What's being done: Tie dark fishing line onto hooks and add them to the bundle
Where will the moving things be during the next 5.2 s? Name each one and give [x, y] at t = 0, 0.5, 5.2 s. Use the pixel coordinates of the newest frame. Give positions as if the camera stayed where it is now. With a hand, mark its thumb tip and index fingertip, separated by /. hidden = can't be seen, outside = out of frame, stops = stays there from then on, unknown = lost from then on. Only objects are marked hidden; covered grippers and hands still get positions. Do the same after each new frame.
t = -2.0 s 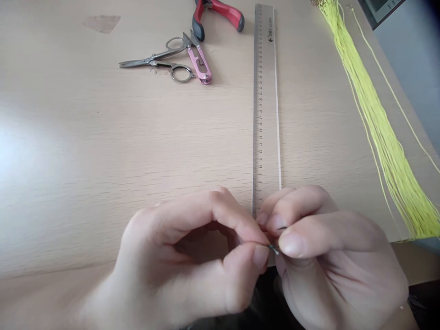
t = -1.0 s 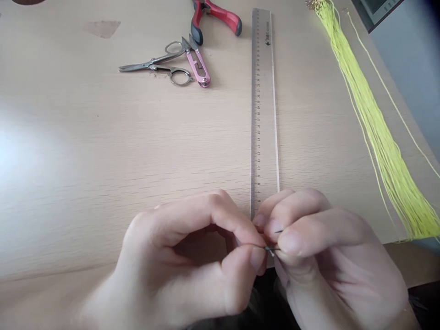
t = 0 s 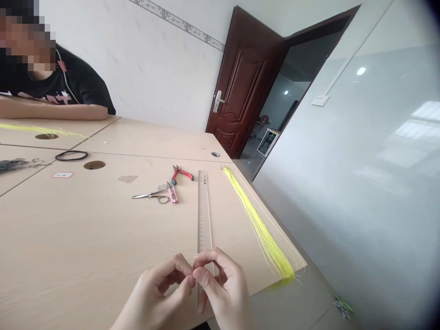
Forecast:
fish hook with dark line: [194, 270] [210, 283] hidden
left hand: [200, 270]/[195, 295] [217, 288]/[208, 308] unknown
right hand: [196, 266]/[194, 266] [211, 287]/[204, 282] [174, 204]/[179, 203]

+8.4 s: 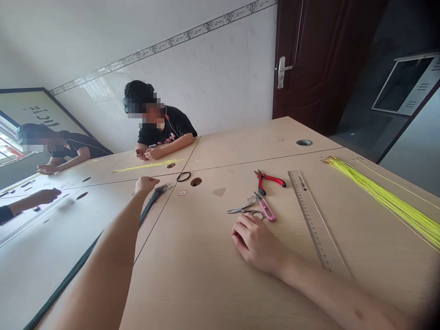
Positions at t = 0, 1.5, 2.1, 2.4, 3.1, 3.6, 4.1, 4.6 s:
fish hook with dark line: hidden hidden [282, 267] [283, 280] [278, 274] [286, 283] [283, 284] [292, 298]
right hand: [236, 235]/[236, 240] [232, 235]/[233, 230] [287, 271]/[282, 282] [287, 277]/[290, 293] [289, 272]/[286, 282] [295, 289]/[296, 304] [302, 294]/[306, 309] [290, 290]/[302, 314]

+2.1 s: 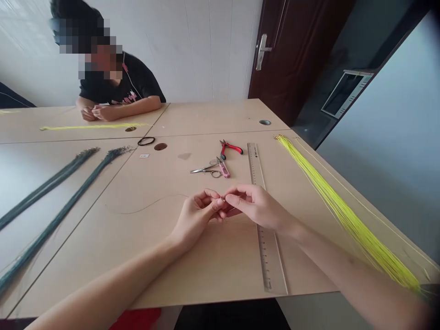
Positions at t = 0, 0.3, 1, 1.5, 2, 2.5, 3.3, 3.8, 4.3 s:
fish hook with dark line: [223, 197] [222, 205] [220, 203] [224, 207] [222, 208] [225, 214] [234, 209] [256, 172] [227, 222]
left hand: [225, 199]/[221, 202] [223, 204]/[222, 209] [222, 207]/[222, 216] [225, 210]/[225, 221] [222, 212]/[220, 221] [226, 220]/[223, 228] [227, 231]/[226, 236] unknown
right hand: [224, 196]/[221, 206] [225, 203]/[224, 212] [226, 199]/[224, 207] [228, 209]/[227, 217] [232, 210]/[233, 218] [225, 210]/[229, 221] [233, 206]/[237, 214] [258, 173]/[264, 181] [231, 219]/[237, 226]

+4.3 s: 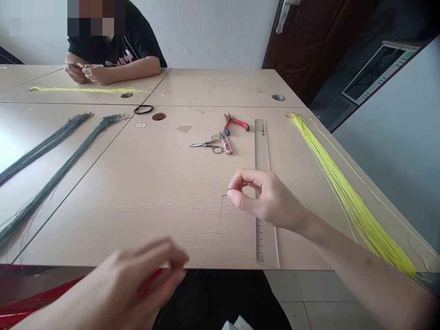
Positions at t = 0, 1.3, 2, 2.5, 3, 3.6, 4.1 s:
clear plastic ruler: [263, 180] [263, 180] [261, 195] [248, 231] [297, 234] [382, 280] [331, 248]
fish hook with dark line: [225, 195] [232, 181] [218, 163] [220, 167] [219, 171] [242, 212] [247, 218]
right hand: [229, 193]/[235, 200] [238, 171]/[233, 176] [255, 208]/[247, 202] [242, 280]/[250, 319] [274, 286]/[256, 287] [292, 241]/[309, 245] [279, 226]/[294, 232]

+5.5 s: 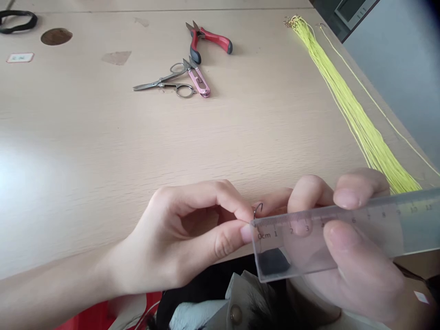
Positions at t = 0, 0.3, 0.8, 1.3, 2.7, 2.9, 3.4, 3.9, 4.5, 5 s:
clear plastic ruler: hidden hidden hidden [370, 121] hidden hidden hidden hidden hidden [393, 229]
fish hook with dark line: [256, 211] [256, 210] [248, 216] [257, 226] [259, 217] [259, 218] [258, 218] [254, 202] stops
left hand: [255, 231]/[257, 242] [252, 229]/[254, 244] [250, 228]/[244, 244] [256, 238]/[250, 246] [262, 224]/[254, 241] [264, 231]/[252, 245] [263, 233]/[257, 247] [255, 215]/[248, 225] [259, 216]/[249, 229] [257, 212]/[250, 224]

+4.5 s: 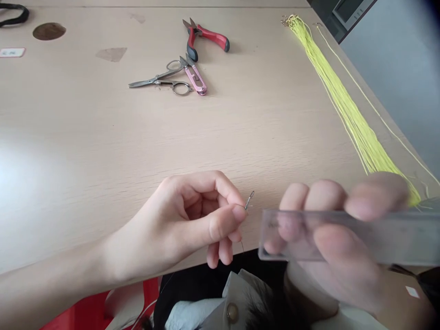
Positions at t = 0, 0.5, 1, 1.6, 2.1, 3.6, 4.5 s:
clear plastic ruler: hidden [382, 224] [363, 135] [357, 137] [361, 140] hidden hidden
fish hook with dark line: [249, 200] [250, 196] [253, 206] [254, 209] [249, 201] [251, 203] [253, 204]
left hand: [254, 213]/[244, 226] [252, 209]/[245, 221] [252, 216]/[246, 232] [256, 224]/[250, 237] [252, 214]/[243, 228] [249, 219]/[244, 232] [250, 224]/[251, 234]

